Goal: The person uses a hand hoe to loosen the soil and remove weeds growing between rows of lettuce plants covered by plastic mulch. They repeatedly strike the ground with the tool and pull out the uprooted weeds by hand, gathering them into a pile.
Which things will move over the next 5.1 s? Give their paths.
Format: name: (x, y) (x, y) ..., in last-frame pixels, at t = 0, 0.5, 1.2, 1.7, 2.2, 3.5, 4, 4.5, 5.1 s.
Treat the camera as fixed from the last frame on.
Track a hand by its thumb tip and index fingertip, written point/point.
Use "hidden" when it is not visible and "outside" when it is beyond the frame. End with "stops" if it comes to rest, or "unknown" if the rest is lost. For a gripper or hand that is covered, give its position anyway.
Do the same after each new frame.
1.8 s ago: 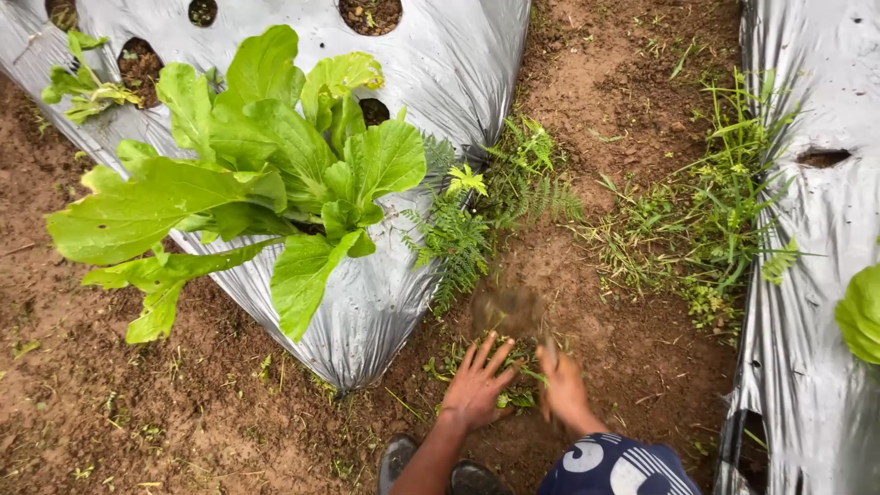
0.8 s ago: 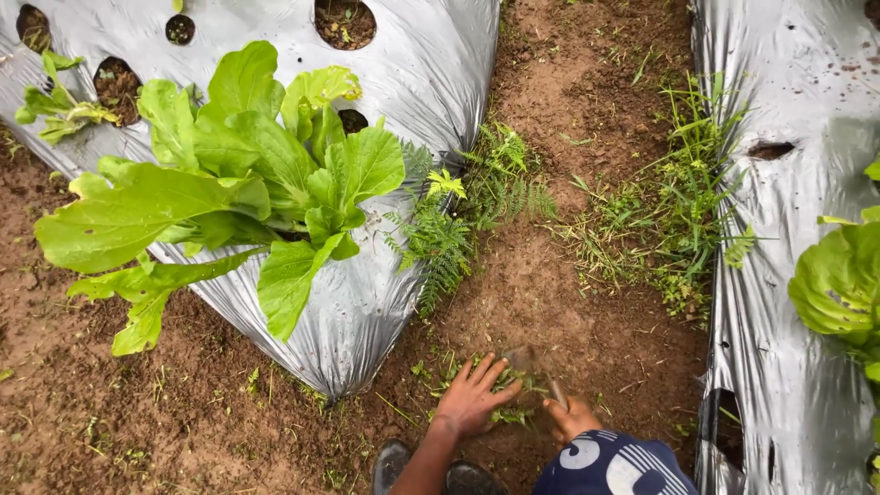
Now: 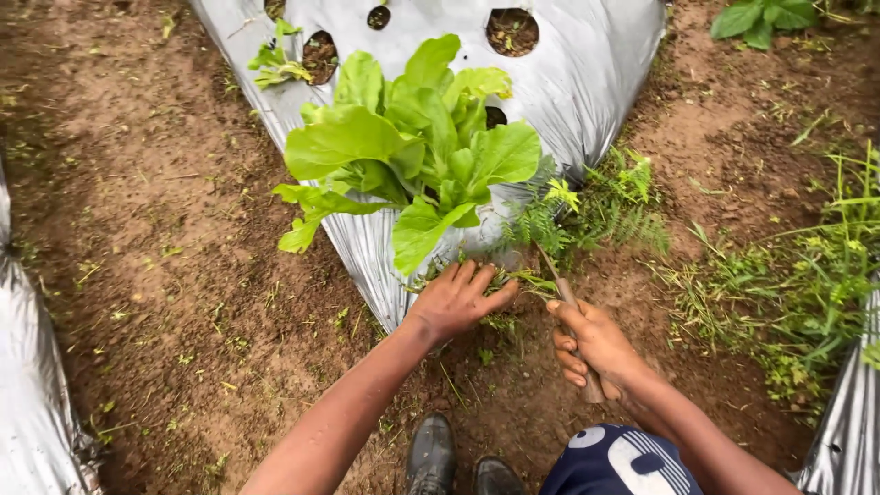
hand hoe with wooden handle: (561, 286) (666, 318) (733, 338) outside (835, 339) (746, 426) (748, 408) (720, 383) (713, 360)
bunch of uprooted weeds: (474, 282) (572, 288) (610, 311) (705, 298) (658, 304) (653, 321) stops
left hand: (480, 294)/(509, 288) (587, 305)/(611, 300) (601, 342)/(632, 307) (697, 303)/(735, 328) (659, 312)/(672, 322) (643, 355)/(682, 353) (638, 354)/(683, 351) stops
right hand: (550, 304)/(548, 316) (647, 327)/(641, 340) (710, 341)/(702, 358) outside (811, 329)/(770, 325) (728, 418)/(693, 392) (730, 404)/(690, 382) (705, 385)/(667, 367) (698, 363)/(659, 365)

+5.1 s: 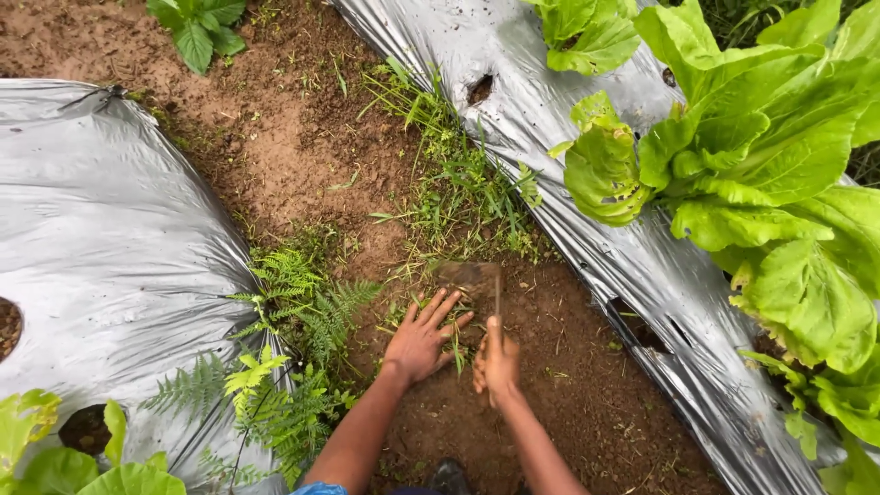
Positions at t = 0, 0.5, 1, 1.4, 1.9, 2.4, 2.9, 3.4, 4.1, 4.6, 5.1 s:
hand hoe with wooden handle: (495, 305) (519, 280) (495, 263) (510, 241) (503, 238) (478, 237) (462, 245) (475, 237) (440, 253) (476, 293) (448, 238)
left hand: (463, 354)/(474, 312) (455, 358)/(466, 321) (454, 357)/(462, 322) (460, 357)/(469, 320) (466, 358)/(473, 320) (465, 358)/(472, 319) (464, 356)/(472, 317) (468, 354)/(475, 317) (455, 361)/(454, 333) (462, 354)/(462, 304) (460, 356)/(456, 309)
right hand: (494, 320)/(482, 353) (510, 296)/(485, 314) (494, 272)/(478, 300) (504, 248)/(487, 274) (503, 243)/(492, 270) (477, 238)/(474, 269) (465, 244)/(470, 276) (475, 235)/(476, 268) (439, 257)/(448, 287) (477, 305)/(476, 339) (449, 238)/(450, 271)

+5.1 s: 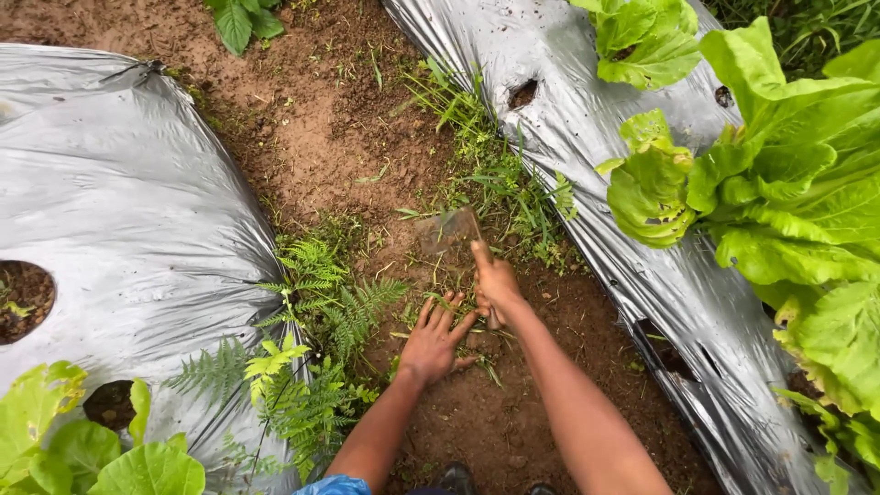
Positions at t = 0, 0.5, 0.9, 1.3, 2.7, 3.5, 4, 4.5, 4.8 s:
hand hoe with wooden handle: (477, 243) (495, 232) (488, 225) (486, 254) (531, 277) (538, 270) (536, 282) (539, 288) (532, 289)
right hand: (478, 244)/(476, 277) (498, 228)/(500, 264) (489, 226)/(488, 261) (490, 258)/(488, 293) (526, 285)/(510, 314) (527, 283)/(504, 307) (535, 287)/(520, 321) (532, 297)/(512, 328) (528, 299)/(511, 330)

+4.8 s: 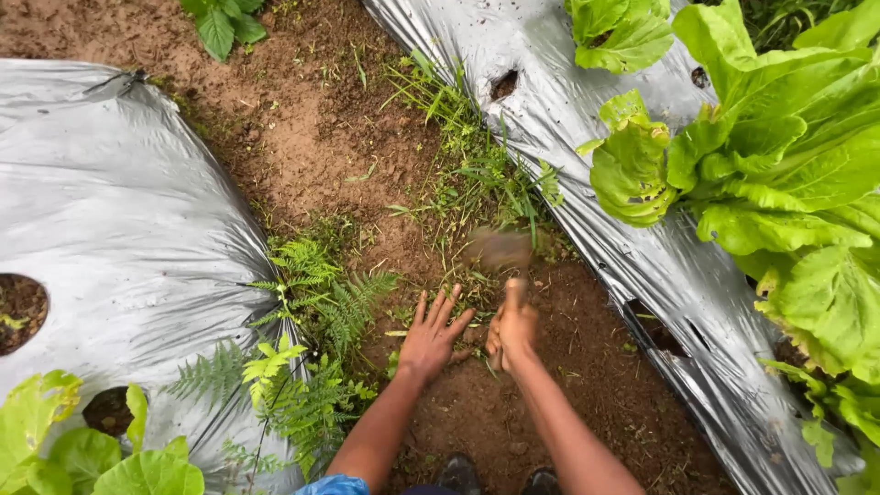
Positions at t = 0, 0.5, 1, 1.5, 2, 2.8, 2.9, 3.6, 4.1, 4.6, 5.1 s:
hand hoe with wooden handle: (520, 272) (497, 246) (500, 328) (492, 288) (469, 281) (449, 166) (452, 181) (457, 178) (467, 192) (469, 185) (476, 194)
right hand: (516, 282)/(501, 314) (498, 246)/(495, 283) (494, 342)/(475, 375) (491, 300)/(481, 330) (473, 287)/(475, 327) (450, 158)/(449, 187) (453, 178)/(458, 210) (460, 173)/(461, 215) (471, 197)/(468, 234) (469, 188)/(468, 221) (481, 193)/(474, 235)

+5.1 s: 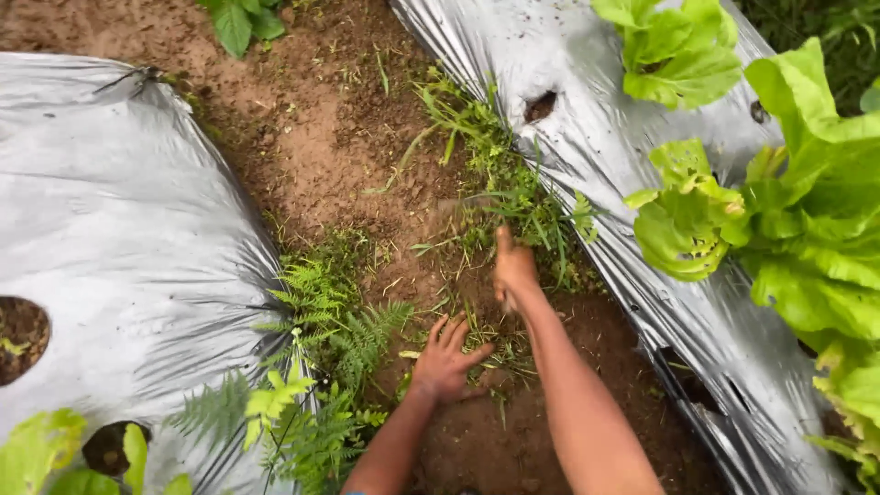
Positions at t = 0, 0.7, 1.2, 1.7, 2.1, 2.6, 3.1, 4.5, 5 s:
hand hoe with wooden handle: (500, 227) (505, 243) (513, 324) (524, 340) (530, 363) (555, 296) (529, 280) (534, 284) (544, 297)
bunch of uprooted weeds: (470, 351) (468, 351) (465, 330) (471, 348) (470, 359) stops
left hand: (496, 390)/(497, 344) (486, 401)/(488, 351) (489, 387)/(499, 339) (488, 404)/(501, 352) (502, 411)/(508, 361) (467, 410)/(496, 368) (459, 401)/(494, 367) (482, 395)/(505, 362) (476, 384)/(504, 365)
right hand: (505, 226)/(497, 271) (506, 258)/(497, 291) (512, 340)/(500, 373) (525, 359)/(514, 393) (529, 383)/(511, 423) (548, 312)/(532, 342) (532, 291)/(519, 326) (534, 292)/(516, 330) (544, 307)/(535, 348)

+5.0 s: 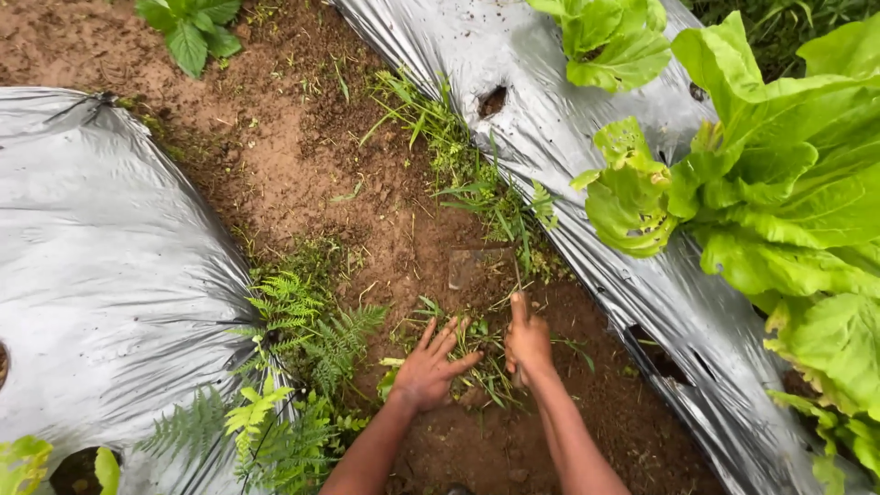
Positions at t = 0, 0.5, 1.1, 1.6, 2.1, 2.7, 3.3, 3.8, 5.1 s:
hand hoe with wooden handle: (517, 286) (522, 329) (534, 318) (533, 300) (541, 307) (535, 296) (523, 397) (556, 392) (547, 339)
bunch of uprooted weeds: (451, 351) (450, 353) (453, 354) (451, 355) (452, 356) (452, 357) (458, 374) (455, 366) (433, 336)
left hand: (459, 378)/(486, 356) (450, 385)/(489, 351) (449, 377)/(491, 351) (449, 374)/(489, 350) (446, 381)/(490, 352) (445, 379)/(494, 351) (449, 392)/(505, 381) (464, 407)/(507, 377) (433, 353)/(415, 284)
right hand: (518, 295)/(512, 337) (521, 345)/(504, 379) (535, 329)/(521, 365) (534, 307)/(518, 344) (539, 319)/(520, 353) (533, 308)/(517, 342) (512, 410)/(487, 446) (548, 400)/(507, 428) (544, 354)/(518, 379)

